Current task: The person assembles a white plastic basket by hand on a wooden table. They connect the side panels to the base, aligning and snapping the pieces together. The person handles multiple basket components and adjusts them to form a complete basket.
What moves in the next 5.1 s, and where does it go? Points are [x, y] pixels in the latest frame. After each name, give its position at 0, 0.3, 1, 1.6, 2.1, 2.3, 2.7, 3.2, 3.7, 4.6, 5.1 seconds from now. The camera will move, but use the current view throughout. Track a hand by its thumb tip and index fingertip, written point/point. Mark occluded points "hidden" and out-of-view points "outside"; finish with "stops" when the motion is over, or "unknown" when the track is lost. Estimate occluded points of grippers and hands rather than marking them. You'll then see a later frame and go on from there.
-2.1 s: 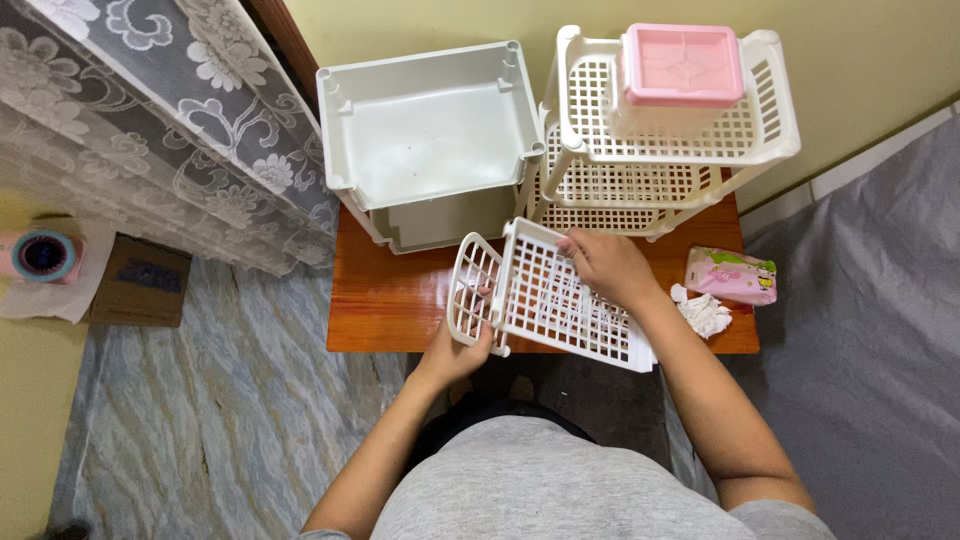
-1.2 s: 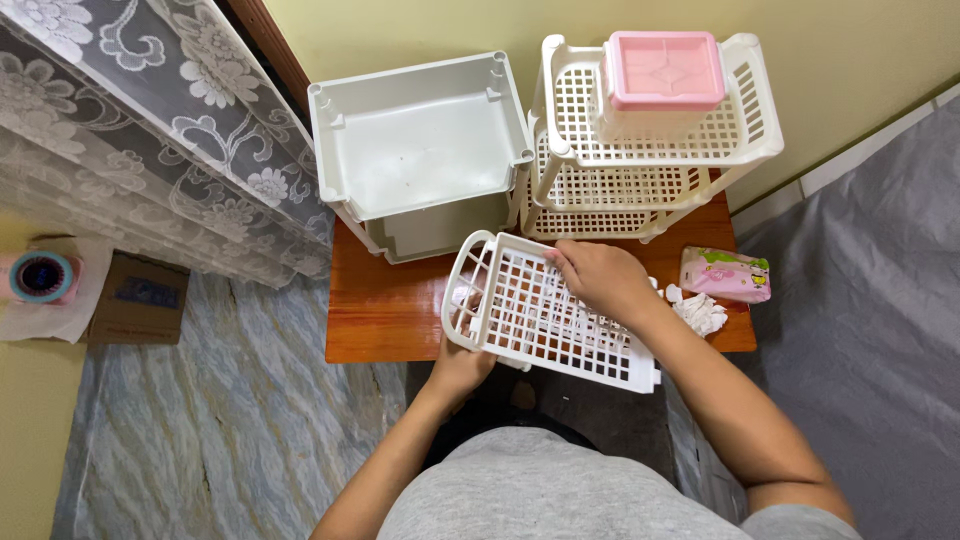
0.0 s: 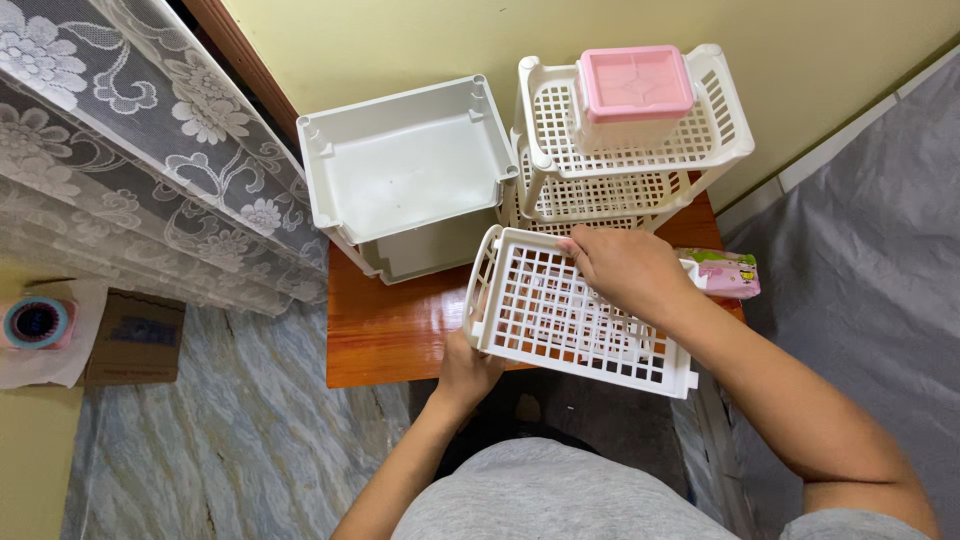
white plastic side panel with rounded top: [482, 291] [485, 291] [488, 289] [493, 290] [508, 290] [501, 292] [499, 288] [499, 285] [481, 279] [475, 285] [478, 292]
white plastic lattice tray: [586, 312] [591, 306] [590, 307] [582, 304] [575, 317] [565, 320] [568, 318] [572, 311] [556, 303] [563, 309] [563, 312]
left hand: [510, 338]/[506, 308] [504, 332]/[500, 329] [503, 331]/[498, 329] [495, 326]/[491, 284] [540, 363]/[520, 300] [549, 354]/[516, 298] [550, 350]/[518, 300] [543, 351]/[514, 299] [529, 338]/[501, 293] [528, 340]/[506, 291] [526, 352]/[511, 297]
right hand: [566, 244]/[585, 254] [566, 241]/[586, 250] [565, 241]/[583, 257] [565, 247]/[576, 261] [548, 252]/[540, 256] [541, 256]/[534, 260] [544, 254]/[542, 247] [542, 250]/[544, 245] [554, 272]/[539, 308] [541, 308]/[540, 319] [543, 315]/[538, 324]

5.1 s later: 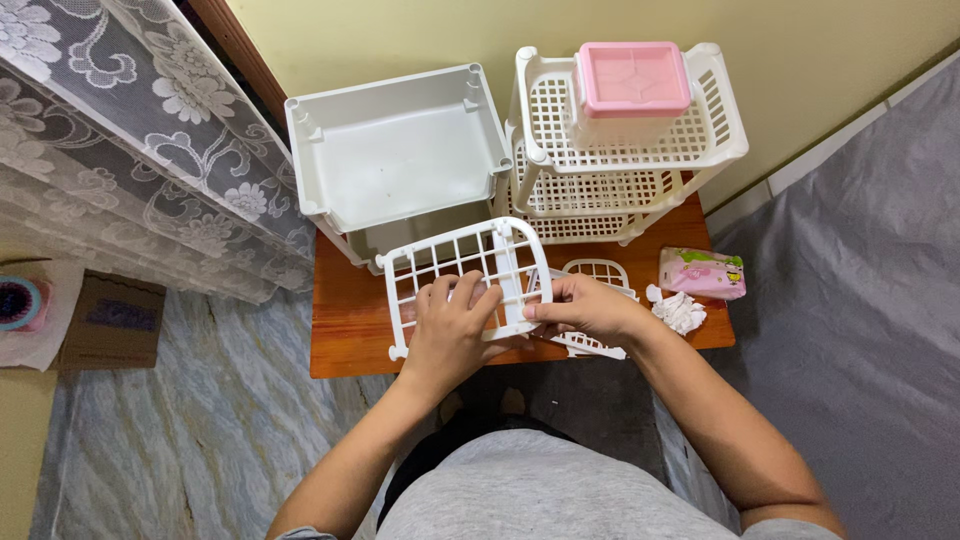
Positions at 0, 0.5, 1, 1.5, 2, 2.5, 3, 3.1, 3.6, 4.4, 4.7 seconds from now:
white plastic side panel with rounded top: [465, 285] [474, 287] [485, 293] [487, 294] [481, 291] [481, 291] [483, 293] [483, 292] [484, 290] [475, 284] [474, 283]
left hand: [512, 347]/[498, 292] [520, 343]/[505, 295] [525, 358]/[507, 287] [539, 358]/[527, 284] [534, 356]/[530, 287] [533, 359]/[511, 277] [527, 355]/[515, 280] [527, 355]/[515, 280] [527, 348]/[505, 276] [474, 337]/[473, 269] [457, 331]/[470, 269]
right hand: [530, 310]/[525, 319] [535, 268]/[522, 264] [534, 244]/[525, 257] [530, 247]/[521, 255] [530, 245]/[523, 253] [534, 247]/[523, 257] [537, 248]/[524, 255] [536, 247]/[524, 255] [545, 231]/[517, 243] [506, 235]/[517, 250] [506, 236]/[521, 253]

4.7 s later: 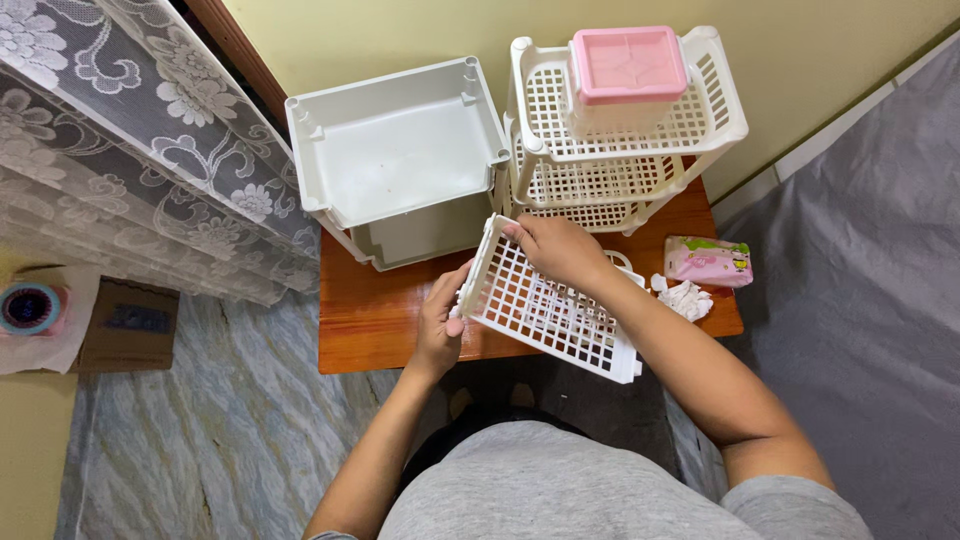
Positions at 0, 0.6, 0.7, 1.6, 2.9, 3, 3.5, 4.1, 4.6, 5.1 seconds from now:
white plastic side panel with rounded top: [474, 274] [473, 275] [473, 275] [490, 294] [505, 319] [505, 319] [505, 321] [503, 320] [498, 319] [487, 317]
white plastic lattice tray: [550, 300] [549, 302] [549, 302] [567, 308] [579, 315] [578, 316] [581, 313] [583, 305] stops
left hand: [458, 322]/[471, 261] [458, 324]/[467, 261] [458, 324]/[467, 261] [522, 366]/[497, 284] [507, 252]/[503, 273] [508, 252]/[500, 275] [506, 254]/[499, 275] [505, 256]/[498, 275] [495, 253]/[489, 274] [495, 255]/[484, 274]
right hand: [506, 228]/[522, 245] [505, 229]/[521, 251] [504, 229]/[521, 252] [524, 242]/[523, 240] [523, 258]/[517, 240] [523, 259]/[518, 238] [522, 260]/[524, 254] [526, 256]/[533, 249] [519, 249]/[526, 247] [519, 249]/[533, 251]

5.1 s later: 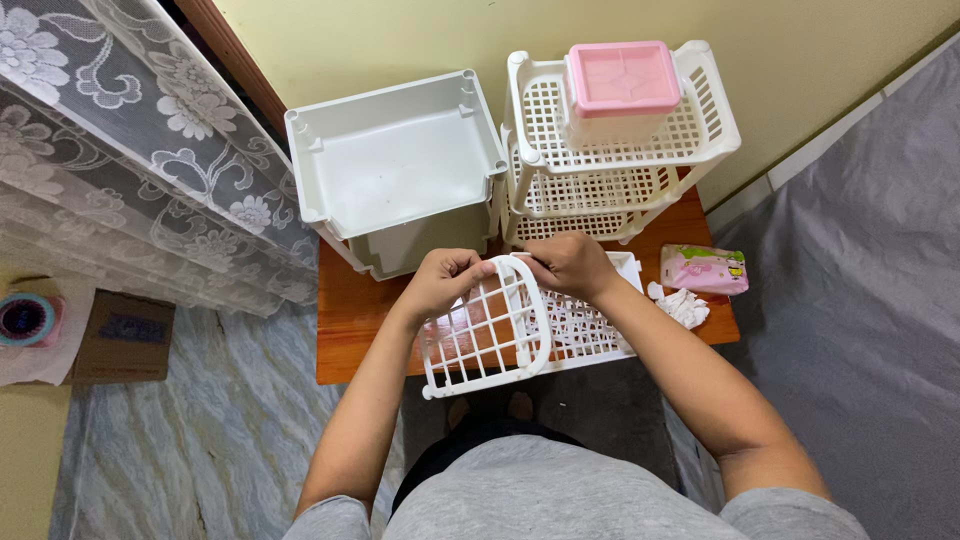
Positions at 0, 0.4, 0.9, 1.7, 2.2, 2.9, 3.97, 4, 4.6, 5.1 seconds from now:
white plastic side panel with rounded top: [483, 327] [483, 328] [475, 329] [488, 329] [468, 305] [473, 296] [481, 297] stops
white plastic lattice tray: [574, 314] [578, 310] [576, 308] [570, 328] [597, 313] [568, 314] [564, 316] [564, 317] [565, 311] [564, 309]
left hand: [491, 265]/[480, 284] [485, 268]/[475, 285] [479, 267]/[469, 285] [481, 259]/[478, 282] [427, 259]/[436, 278] [478, 321]/[471, 290] [488, 330]/[484, 306] [488, 329]/[484, 306] [488, 327]/[479, 336] [481, 332]/[478, 323]
right hand: [514, 259]/[529, 260] [511, 262]/[532, 261] [508, 265]/[530, 262] [506, 261]/[499, 271] [553, 242]/[545, 251] [518, 250]/[524, 258] [504, 251]/[515, 261] stops

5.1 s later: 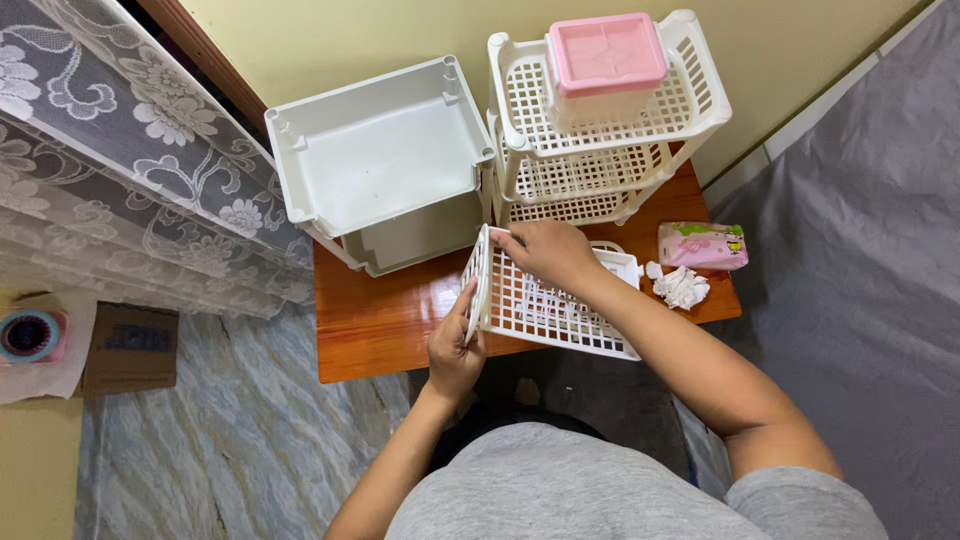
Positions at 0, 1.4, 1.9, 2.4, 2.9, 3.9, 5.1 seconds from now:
white plastic side panel with rounded top: [477, 285] [481, 282] [475, 271] [472, 277] [472, 286] [470, 304] [429, 301]
white plastic lattice tray: [559, 297] [560, 301] [551, 298] [547, 312] [549, 309] [550, 315] [502, 286]
left hand: [477, 325]/[474, 316] [499, 314]/[474, 316] [478, 307]/[464, 298] [462, 314]/[456, 296] [474, 322]/[470, 308] [468, 288]/[468, 306] [430, 292]/[438, 308]
right hand: [494, 235]/[511, 247] [504, 236]/[521, 249] [504, 226]/[515, 229] [498, 238]/[485, 236] [492, 249]/[481, 242] [484, 274]/[470, 255] [551, 278]/[557, 250]

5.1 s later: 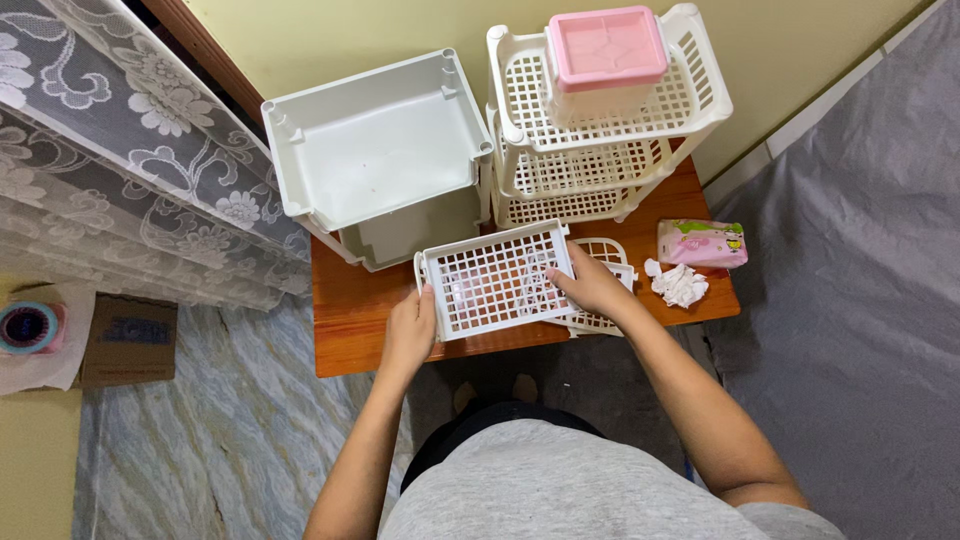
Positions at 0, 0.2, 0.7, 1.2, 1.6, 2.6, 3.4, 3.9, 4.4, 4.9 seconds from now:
white plastic side panel with rounded top: [426, 295] [428, 296] [433, 301] [427, 305] [424, 317] [389, 350] [407, 347] [393, 320] [402, 304] [421, 281]
white plastic lattice tray: [499, 280] [500, 281] [503, 278] [497, 280] [482, 282] [384, 310] [423, 284] [461, 255] [457, 220] [490, 184]
white plastic lattice tray: [579, 294] [579, 294] [579, 294] [579, 294] [579, 294] [574, 290] [552, 314] [568, 310] stops
left hand: [427, 286]/[435, 302] [430, 289]/[436, 302] [444, 295]/[440, 293] [440, 311]/[435, 307] [422, 319]/[423, 316] [358, 364]/[367, 348] [378, 342]/[390, 330] [379, 314]/[395, 288] [374, 293]/[393, 263] [394, 238]/[421, 238]
right hand: [549, 272]/[555, 245] [548, 272]/[552, 245] [550, 269]/[550, 249] [545, 269]/[545, 250] [566, 237]/[544, 248] [583, 257]/[584, 253] [535, 272]/[541, 265] [555, 265]/[554, 260] [551, 271]/[564, 271] [551, 270]/[557, 269]

